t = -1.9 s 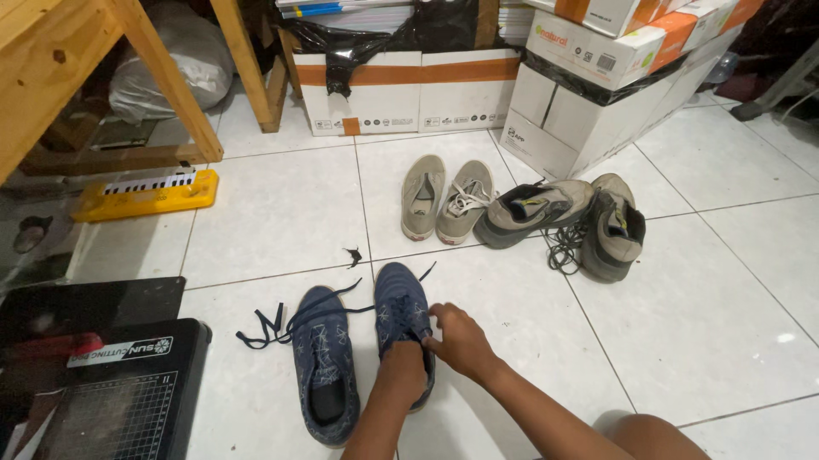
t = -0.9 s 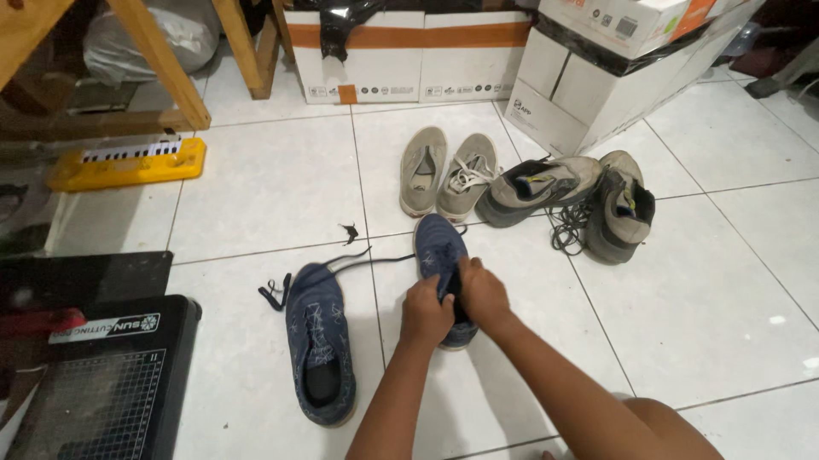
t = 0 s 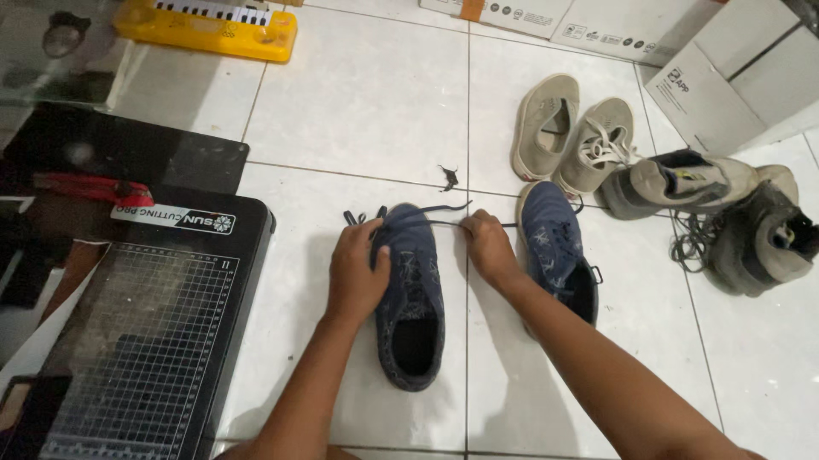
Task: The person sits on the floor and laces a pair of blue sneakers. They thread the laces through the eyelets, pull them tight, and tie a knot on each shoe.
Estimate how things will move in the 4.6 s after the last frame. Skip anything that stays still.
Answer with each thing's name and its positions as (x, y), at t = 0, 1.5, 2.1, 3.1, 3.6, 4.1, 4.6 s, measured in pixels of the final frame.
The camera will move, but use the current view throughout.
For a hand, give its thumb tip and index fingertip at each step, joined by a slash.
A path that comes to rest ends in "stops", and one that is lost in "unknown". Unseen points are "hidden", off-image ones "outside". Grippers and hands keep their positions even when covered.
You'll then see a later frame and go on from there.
blue patterned sneaker: (409, 296) (403, 304) (395, 305) (386, 309) (385, 311) (384, 314) (374, 306)
dark blue shoelace: (435, 220) (403, 208) (293, 185) (303, 209) (318, 209) (319, 209) (304, 209)
left hand: (385, 247)/(380, 219) (398, 238)/(400, 233) (393, 278)/(360, 252) (374, 269)/(370, 266) (371, 272)/(369, 269) (370, 271)/(370, 271) (250, 204)/(265, 204)
right hand: (463, 228)/(459, 223) (452, 190)/(442, 189) (443, 200)/(430, 202) (384, 271)/(388, 264) (383, 278)/(387, 273) (382, 279)/(383, 275) (381, 287)/(360, 252)

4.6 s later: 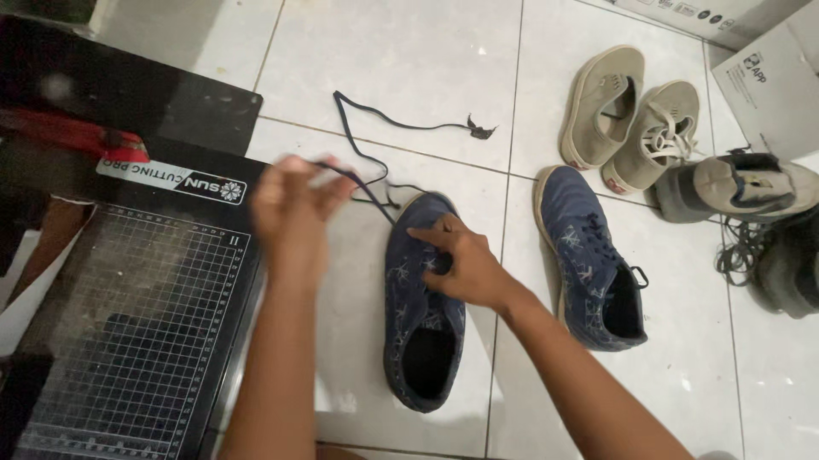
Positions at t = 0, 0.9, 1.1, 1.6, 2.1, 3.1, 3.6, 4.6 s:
blue patterned sneaker: (425, 302) (437, 302) (437, 302) (437, 302) (437, 302) (486, 306) (544, 345) (519, 337)
dark blue shoelace: (375, 185) (401, 188) (408, 171) (366, 199) (405, 190) (410, 251) (478, 295) (429, 302)
left hand: (296, 162)/(311, 163) (370, 171)/(369, 174) (373, 177)/(388, 185) (417, 227)/(419, 198) (377, 271)/(393, 244) (475, 190)/(474, 197) (469, 247)/(489, 241) (509, 286)/(505, 289)
right hand: (430, 277)/(410, 232) (419, 188)/(430, 188) (421, 183)/(416, 185) (430, 229)/(420, 237) (549, 62)/(536, 67) (490, 287)/(468, 239) (532, 318)/(503, 272) (516, 279)/(511, 276)

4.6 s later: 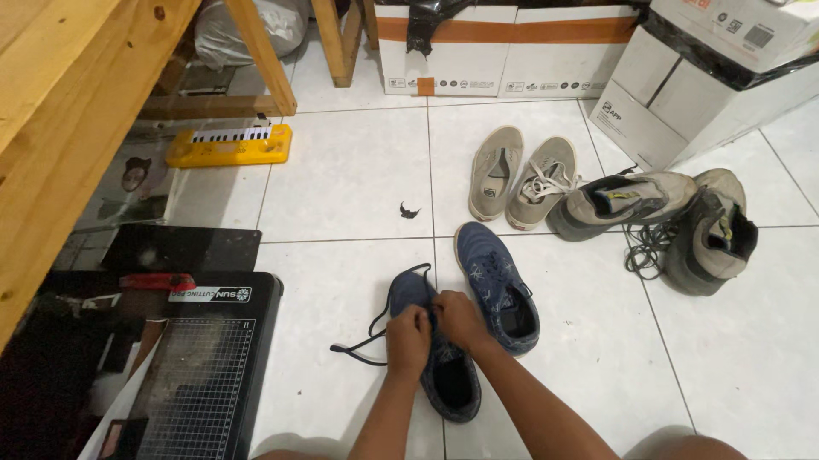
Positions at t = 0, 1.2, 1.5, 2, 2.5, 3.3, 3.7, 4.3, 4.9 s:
blue patterned sneaker: (435, 345) (435, 349) (431, 343) (422, 342) (423, 348) (425, 330) (419, 323) (424, 324) (415, 316)
dark blue shoelace: (374, 335) (368, 335) (364, 332) (358, 327) (360, 340) (364, 334) (360, 333) (364, 335) (355, 306)
left hand: (423, 311)/(424, 314) (429, 321)/(426, 324) (425, 314)/(421, 321) (423, 310)/(417, 317) (422, 315)/(422, 318) (422, 307)/(421, 305) (418, 302)/(419, 302) (423, 302)/(421, 301) (425, 294)/(399, 278)
right hand: (437, 307)/(435, 306) (438, 312)/(432, 307) (434, 307)/(429, 303) (430, 306)/(425, 306) (426, 306)/(423, 310) (428, 300)/(423, 298) (420, 306)/(419, 293) (426, 296)/(424, 295) (451, 216)/(449, 221)

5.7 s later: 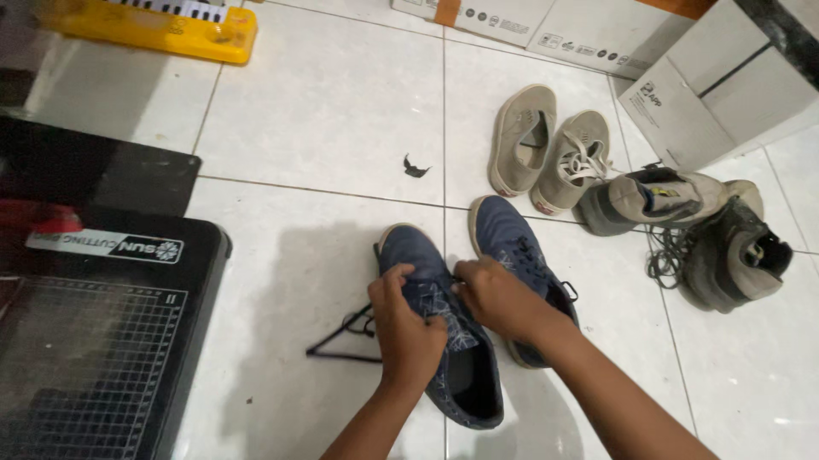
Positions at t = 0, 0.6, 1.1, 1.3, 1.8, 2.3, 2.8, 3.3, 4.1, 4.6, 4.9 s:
blue patterned sneaker: (443, 326) (426, 338) (427, 337) (429, 337) (431, 331) (431, 320) stops
dark blue shoelace: (356, 328) (426, 287) (324, 345) (326, 340) (338, 315) (400, 274) (394, 258) (413, 270) (315, 284) (312, 276) (306, 267)
left hand: (433, 319)/(410, 271) (406, 319)/(375, 272) (411, 296)/(357, 277) (430, 324)/(359, 284) (441, 320)/(364, 266) (375, 286)/(358, 276) (382, 249)/(367, 249) (346, 257)/(348, 258) (393, 273)/(392, 270) (397, 284)/(401, 280) (361, 260)/(365, 248)
right hand: (454, 288)/(457, 279) (516, 234)/(519, 234) (395, 285)/(399, 277) (397, 274)/(402, 273) (442, 248)/(434, 255) (469, 271)/(469, 252) (449, 261)/(458, 255) (569, 224)/(572, 223) (433, 301)/(413, 269) stops

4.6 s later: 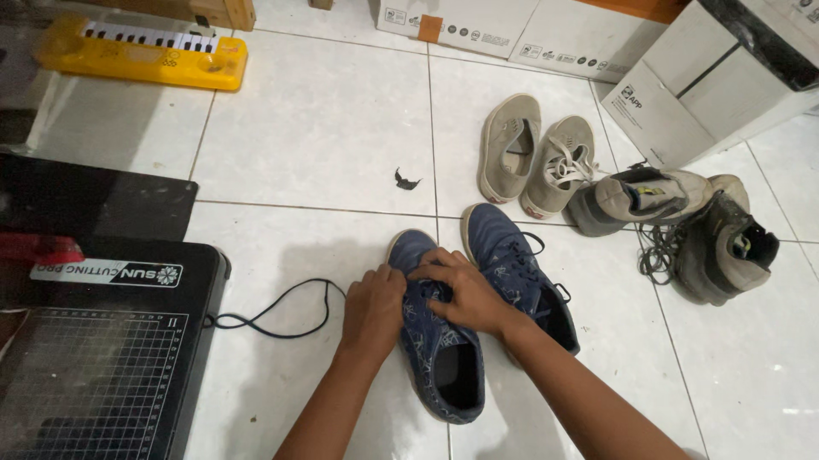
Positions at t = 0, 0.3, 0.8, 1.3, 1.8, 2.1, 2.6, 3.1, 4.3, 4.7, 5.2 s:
dark blue shoelace: (314, 287) (308, 278) (273, 264) (282, 263) (283, 262) (279, 262) (281, 262) (285, 263) (282, 265) (312, 264) (306, 268)
left hand: (396, 292)/(399, 288) (360, 270)/(363, 258) (386, 265)/(371, 257) (429, 314)/(404, 292) (410, 304)/(405, 293) (410, 304)/(403, 292) (406, 305)/(406, 296) (403, 305)/(406, 295) (384, 265)/(385, 265) (206, 199)/(212, 191) (319, 285)/(304, 284)
right hand: (431, 307)/(411, 279) (432, 307)/(411, 278) (457, 282)/(431, 259) (429, 294)/(425, 282) (429, 297)/(424, 294) (434, 311)/(422, 276) (431, 293)/(426, 284) (421, 292)/(427, 294) (410, 302)/(410, 288) (405, 304)/(412, 288) (368, 288)/(363, 277)

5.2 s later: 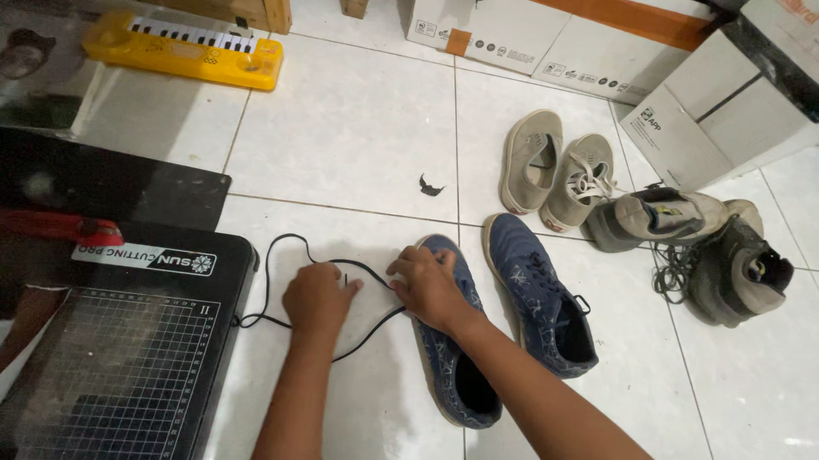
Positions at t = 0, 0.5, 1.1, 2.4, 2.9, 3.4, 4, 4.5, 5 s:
blue patterned sneaker: (453, 332) (464, 331) (466, 329) (462, 327) (458, 327) (473, 330) (478, 335) (482, 346) (458, 334)
dark blue shoelace: (339, 264) (357, 295) (363, 305) (358, 311) (356, 331) (370, 316) (381, 298) (397, 306) (480, 290)
left hand: (351, 282)/(336, 280) (439, 260)/(436, 258) (478, 300)/(473, 296) (461, 291)/(459, 291) (459, 292)/(459, 292) (477, 315)/(443, 271) (459, 309)/(430, 284) (446, 315)/(443, 316) (402, 308)/(404, 316)
right hand: (399, 286)/(394, 276) (468, 320)/(477, 284) (491, 298)/(485, 296) (477, 302)/(477, 281) (473, 290)/(466, 283) (500, 279)/(495, 282) (490, 296)/(491, 288) (516, 302)/(510, 299) (637, 287)/(636, 274)

